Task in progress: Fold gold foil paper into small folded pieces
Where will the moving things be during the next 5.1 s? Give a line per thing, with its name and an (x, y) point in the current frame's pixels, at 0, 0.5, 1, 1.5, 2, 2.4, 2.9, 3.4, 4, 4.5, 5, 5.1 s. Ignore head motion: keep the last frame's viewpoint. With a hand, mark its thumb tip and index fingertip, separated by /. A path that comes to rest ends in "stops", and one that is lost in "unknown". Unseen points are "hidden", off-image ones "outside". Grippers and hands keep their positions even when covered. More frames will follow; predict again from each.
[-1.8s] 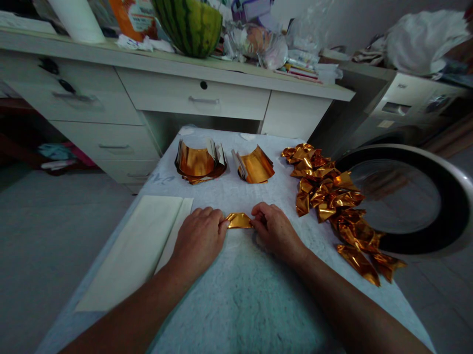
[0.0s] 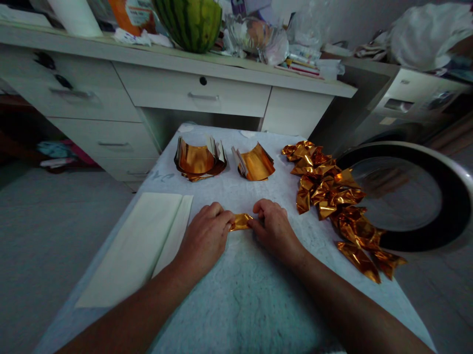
left hand: (229, 222)/(235, 226) (224, 225)/(234, 226) (220, 227)/(234, 227) (220, 225)/(234, 226) (219, 226)/(236, 225) (220, 227)/(236, 224) (238, 231)/(249, 227) (238, 229)/(249, 222) (237, 230)/(249, 222) (229, 238)/(240, 232) (226, 242)/(236, 234) (223, 243)/(235, 232)
right hand: (252, 219)/(252, 216) (240, 224)/(244, 227) (241, 223)/(244, 221) (256, 221)/(256, 211) (264, 223)/(251, 216) (259, 221)/(248, 219) (258, 221)/(244, 214) (256, 215)/(248, 197) (265, 218)/(252, 195) (259, 220)/(246, 218) (255, 222)/(248, 225) (254, 223)/(247, 224)

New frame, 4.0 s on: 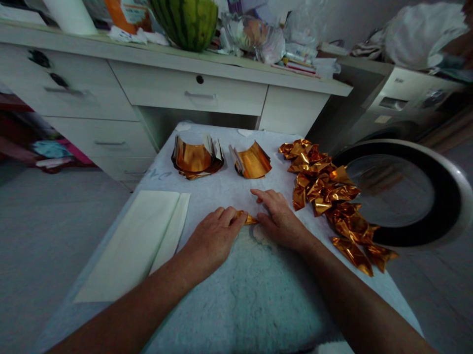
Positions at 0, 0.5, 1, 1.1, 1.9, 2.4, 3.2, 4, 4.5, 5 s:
folded gold foil ingot: (246, 219) (241, 217) (241, 219) (239, 219) (236, 220) (237, 220) (239, 217) stops
left hand: (234, 226)/(246, 219) (227, 234)/(238, 228) (223, 238)/(233, 231) (220, 240)/(233, 229) (213, 241)/(224, 234) (231, 228)/(234, 223) (232, 223)/(238, 218) (233, 222)/(238, 217) (228, 216)/(235, 215) (224, 212)/(233, 208)
right hand: (262, 215)/(249, 192) (256, 217)/(243, 215) (252, 219)/(245, 221) (250, 220)/(244, 221) (247, 225)/(243, 223) (244, 223)/(240, 221) (246, 223)/(239, 217) (244, 221)/(239, 219) (251, 218)/(240, 213) (250, 217)/(244, 212)

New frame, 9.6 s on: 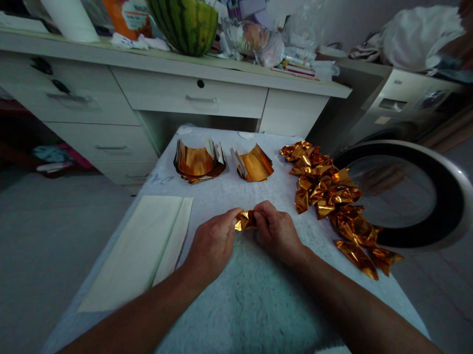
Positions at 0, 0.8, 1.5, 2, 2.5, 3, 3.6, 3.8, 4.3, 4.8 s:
folded gold foil ingot: (245, 220) (244, 220) (245, 221) (246, 220) (247, 219) (245, 217) (241, 211) (244, 201) (324, 166) (338, 166)
left hand: (235, 220)/(243, 210) (236, 217)/(243, 216) (236, 220)/(244, 215) (237, 219)/(246, 212) (238, 221)/(246, 211) (231, 217)/(239, 208) (229, 211)/(236, 205) (233, 208)/(233, 201) (239, 216)/(237, 206) (241, 220)/(239, 209)
right hand: (257, 213)/(254, 216) (254, 218)/(252, 218) (256, 216)/(253, 218) (257, 215)/(254, 215) (258, 215)/(254, 214) (263, 212)/(258, 207) (258, 215)/(250, 218) (263, 208)/(256, 209) (326, 177)/(324, 168) (322, 179)/(338, 163)

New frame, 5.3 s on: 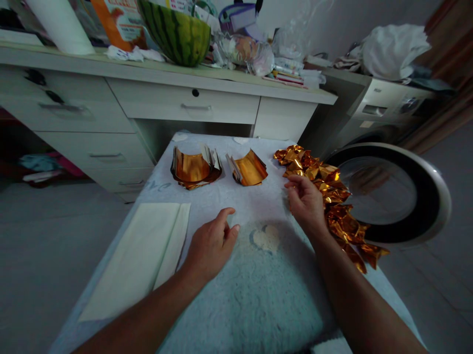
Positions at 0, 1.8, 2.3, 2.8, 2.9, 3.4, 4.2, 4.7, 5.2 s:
gold foil sheet: (249, 169) (249, 197) (248, 199) (247, 204) (246, 205) (244, 213) (240, 229) (241, 221) (246, 216)
left hand: (236, 226)/(236, 215) (243, 227)/(220, 196) (236, 227)/(234, 211) (230, 225)/(231, 209) (230, 225)/(231, 210) (221, 207)/(220, 198) (231, 220)/(221, 195) (234, 219)/(225, 194) (241, 223)/(231, 205)
right hand: (290, 188)/(288, 178) (268, 198)/(269, 178) (267, 205)/(267, 180) (269, 200)/(268, 194) (270, 198)/(272, 197) (273, 207)/(277, 206) (265, 232)/(264, 231) (257, 214)/(262, 212) (259, 207)/(264, 189)

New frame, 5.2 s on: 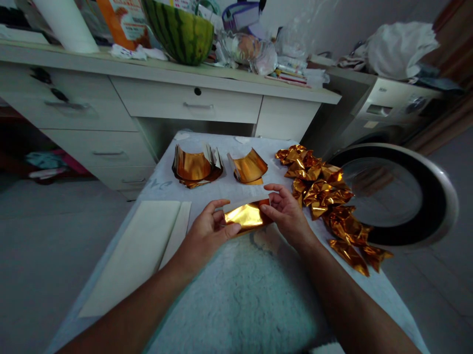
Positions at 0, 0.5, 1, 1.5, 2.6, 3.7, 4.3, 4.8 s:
gold foil sheet: (247, 215) (244, 217) (246, 220) (242, 221) (243, 222) (240, 224) stops
left hand: (242, 222)/(232, 204) (234, 217)/(230, 207) (233, 215)/(230, 210) (229, 211)/(227, 215) (230, 211)/(225, 217) (227, 215)/(223, 224) (226, 215)/(223, 223) (225, 219)/(223, 223)
right hand: (260, 206)/(265, 189) (260, 211)/(258, 202) (258, 209)/(264, 211) (257, 211)/(260, 211) (260, 207)/(262, 213) (255, 210)/(256, 216) (257, 209)/(257, 215) (255, 212)/(255, 219)

